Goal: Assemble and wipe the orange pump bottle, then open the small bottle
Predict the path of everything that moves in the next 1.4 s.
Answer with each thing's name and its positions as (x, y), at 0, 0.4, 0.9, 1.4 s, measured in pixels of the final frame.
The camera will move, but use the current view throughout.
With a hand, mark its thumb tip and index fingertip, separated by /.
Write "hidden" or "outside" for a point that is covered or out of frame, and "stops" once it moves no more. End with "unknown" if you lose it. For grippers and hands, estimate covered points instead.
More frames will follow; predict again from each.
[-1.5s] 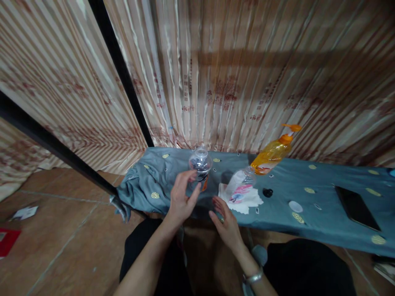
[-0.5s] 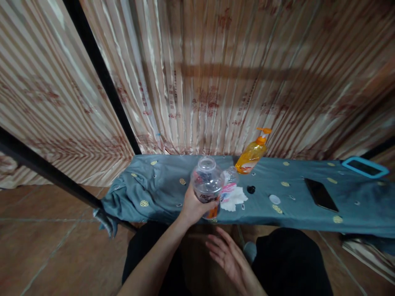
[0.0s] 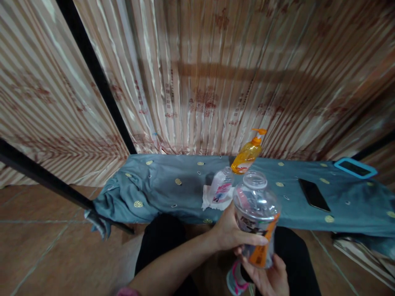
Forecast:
large clear bottle with orange and silver label: (257, 222) (271, 223) (269, 227) (273, 230)
left hand: (276, 246)/(265, 210) (227, 184)/(211, 162) (231, 187)/(228, 170) (234, 192)/(234, 176)
right hand: (277, 248)/(254, 241) (297, 246)/(265, 231) (297, 249)/(277, 240) (302, 255)/(290, 244)

